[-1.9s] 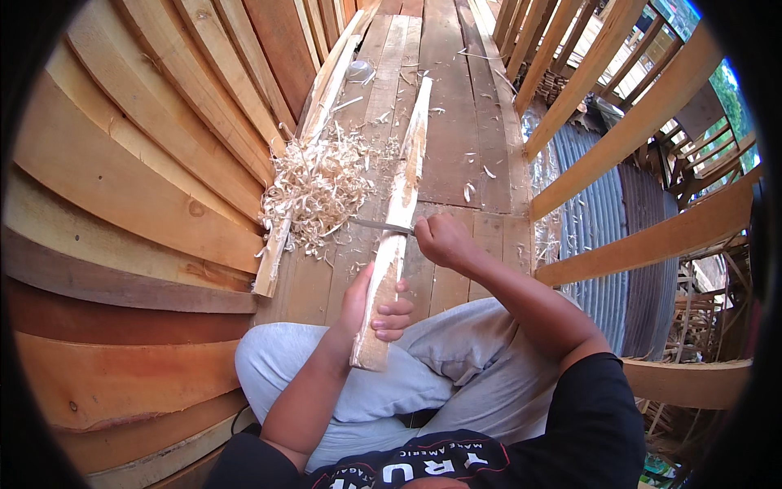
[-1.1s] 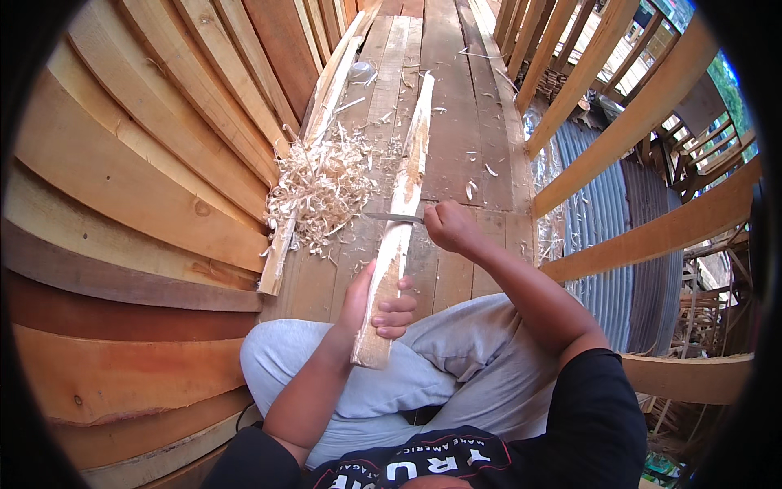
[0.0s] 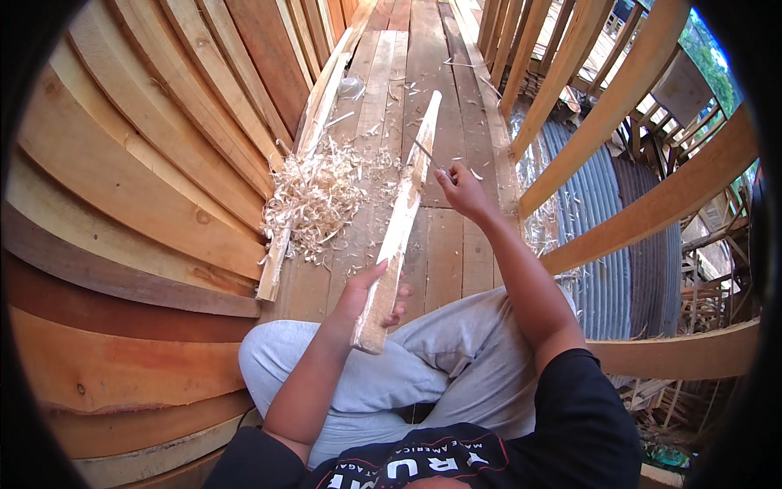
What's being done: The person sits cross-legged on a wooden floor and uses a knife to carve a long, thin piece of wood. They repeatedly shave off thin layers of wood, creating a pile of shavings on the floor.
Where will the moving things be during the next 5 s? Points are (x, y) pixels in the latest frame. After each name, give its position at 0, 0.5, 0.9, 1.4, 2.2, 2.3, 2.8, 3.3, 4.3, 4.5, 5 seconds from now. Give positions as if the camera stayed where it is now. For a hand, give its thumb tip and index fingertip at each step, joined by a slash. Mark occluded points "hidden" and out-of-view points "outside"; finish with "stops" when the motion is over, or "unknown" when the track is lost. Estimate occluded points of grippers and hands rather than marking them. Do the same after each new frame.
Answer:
long carved wooden stick: (404, 213) (404, 215) (404, 216) (402, 217) (397, 217) (398, 218) (398, 218) (398, 218) (395, 221) stops
knife with dark handle: (439, 166) (425, 184) (419, 188) (417, 188) stops
left hand: (379, 258)/(405, 275) (382, 263)/(406, 277) (384, 266)/(406, 280) (381, 266)/(405, 281) (373, 267)/(397, 282) (375, 267)/(398, 282) (375, 267)/(398, 281) (375, 269)/(396, 284) stops
right hand: (439, 172)/(450, 185) (436, 181)/(437, 195) (415, 195)/(434, 205) (425, 188)/(434, 203) (413, 193)/(430, 221) (416, 191)/(430, 223) (428, 195)/(429, 199) (416, 198)/(435, 214) (412, 197)/(436, 225) (413, 195)/(439, 216) (416, 194)/(445, 209)

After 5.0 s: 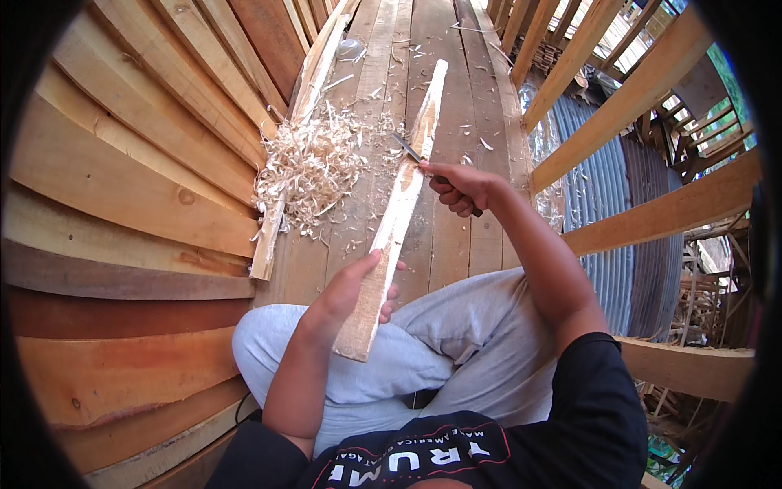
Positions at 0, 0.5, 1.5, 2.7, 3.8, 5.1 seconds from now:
long carved wooden stick: (402, 200) (400, 200) (395, 188) (402, 177) (405, 171) (393, 168)
knife with dark handle: (420, 161) (420, 162) (414, 177) (409, 184) (412, 210) (404, 198)
left hand: (377, 251)/(400, 267) (375, 248)/(394, 264) (362, 228)/(390, 238) (382, 234)/(393, 247) (374, 237)/(390, 258) (375, 235)/(391, 266)
right hand: (423, 164)/(456, 182) (419, 167)/(446, 195) (422, 187)/(430, 207) (420, 176)/(431, 193) (424, 194)/(439, 211) (415, 184)/(432, 203)

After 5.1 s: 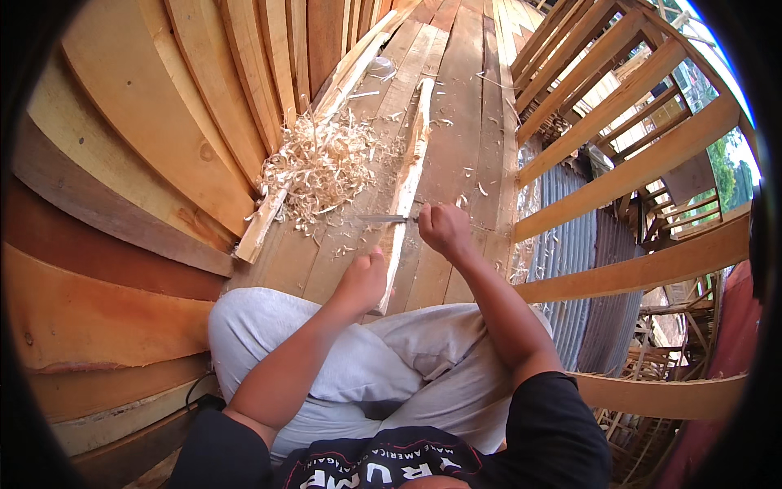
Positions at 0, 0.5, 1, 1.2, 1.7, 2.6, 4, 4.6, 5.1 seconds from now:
knife with dark handle: (404, 219) (395, 216) (385, 236) (383, 227) (386, 226) (396, 218) stops
left hand: (375, 244)/(381, 277) (393, 266)/(382, 281) (389, 286)/(374, 272) (382, 283)/(368, 272) (380, 289)/(368, 277) (387, 288)/(377, 274) (380, 280)/(380, 274) (390, 282)/(387, 272) (387, 285)/(386, 275)

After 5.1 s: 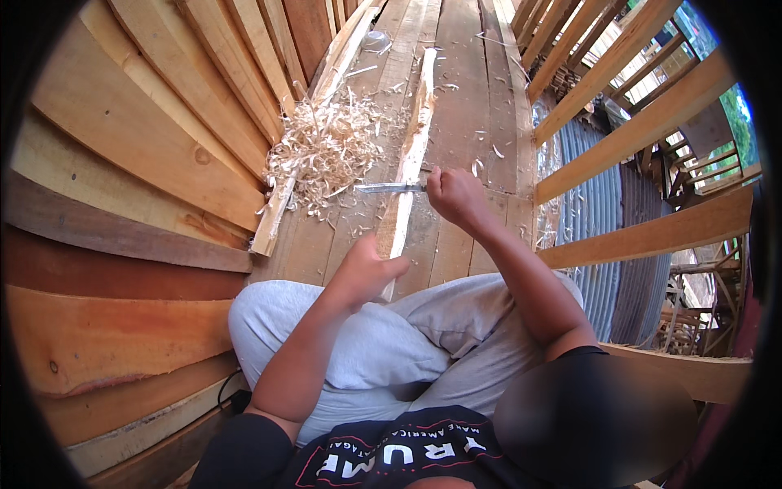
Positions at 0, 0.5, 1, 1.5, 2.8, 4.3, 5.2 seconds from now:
knife with dark handle: (412, 187) (409, 188) (415, 175) (427, 169) (423, 192) (406, 173) (406, 173)
left hand: (403, 262)/(402, 252) (404, 263)/(403, 252) (404, 265)/(403, 256) (409, 266)/(405, 253) (394, 269)/(389, 254) (392, 268)/(383, 255) (395, 270)/(381, 253)
right hand: (432, 173)/(442, 193) (430, 180)/(439, 200) (442, 160)/(448, 182) (442, 167)/(447, 179) (415, 177)/(438, 212) (411, 175)/(439, 211) (411, 171)/(434, 207)

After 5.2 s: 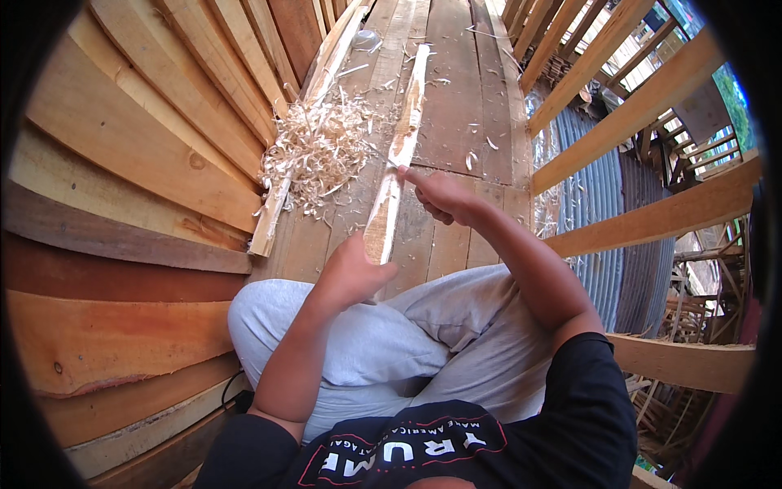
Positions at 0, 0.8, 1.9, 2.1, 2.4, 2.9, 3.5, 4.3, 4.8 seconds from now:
long carved wooden stick: (398, 164) (399, 164) (430, 150) (430, 148) (431, 163) (429, 167) stops
knife with dark handle: (398, 169) (397, 166) (438, 128) (437, 134) (428, 154) (426, 162) (431, 158) (435, 161) (440, 160)
left hand: (391, 265)/(376, 249) (388, 266)/(379, 250) (412, 262)/(413, 241) (415, 264)/(412, 242) (412, 269)/(409, 253) (403, 271)/(402, 253) (404, 270)/(404, 252) (400, 271)/(394, 251) (397, 271)/(393, 251)
right hand: (403, 166)/(428, 201) (403, 166)/(427, 200) (443, 133)/(463, 170) (440, 140)/(461, 173) (428, 162)/(457, 181) (432, 162)/(448, 193) (432, 162)/(457, 183) (434, 168)/(459, 188) (441, 155)/(463, 181)

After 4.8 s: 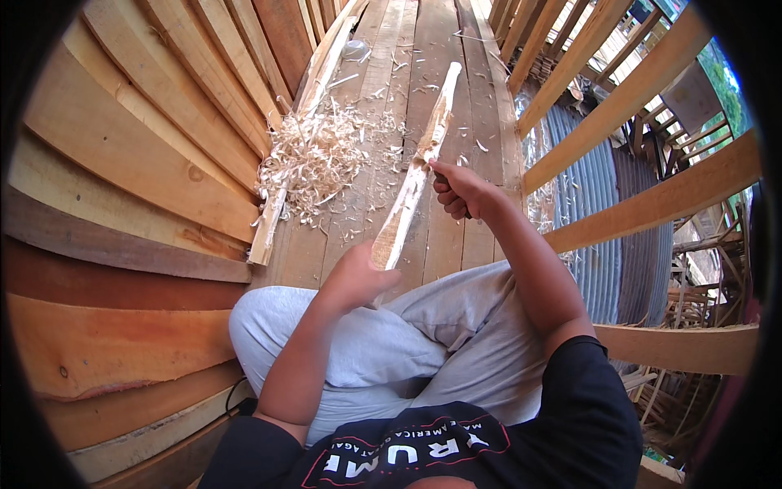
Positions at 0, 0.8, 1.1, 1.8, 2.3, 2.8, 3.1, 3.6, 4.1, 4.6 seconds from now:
long carved wooden stick: (417, 177) (422, 179) (421, 179) (425, 180) (432, 177) (429, 178) (433, 173) (428, 177) stops
knife with dark handle: (430, 165) (431, 157) (432, 161) (437, 157) (447, 155) (440, 156) (449, 150) (443, 152) (452, 157) (509, 144)
right hand: (431, 160)/(453, 184) (431, 160)/(453, 189) (428, 166)/(448, 182) (434, 165)/(456, 180) (450, 151)/(465, 178) (442, 159)/(454, 190) (450, 148)/(463, 175) (444, 153)/(454, 184) (456, 158)/(479, 181) (524, 133)/(510, 150)

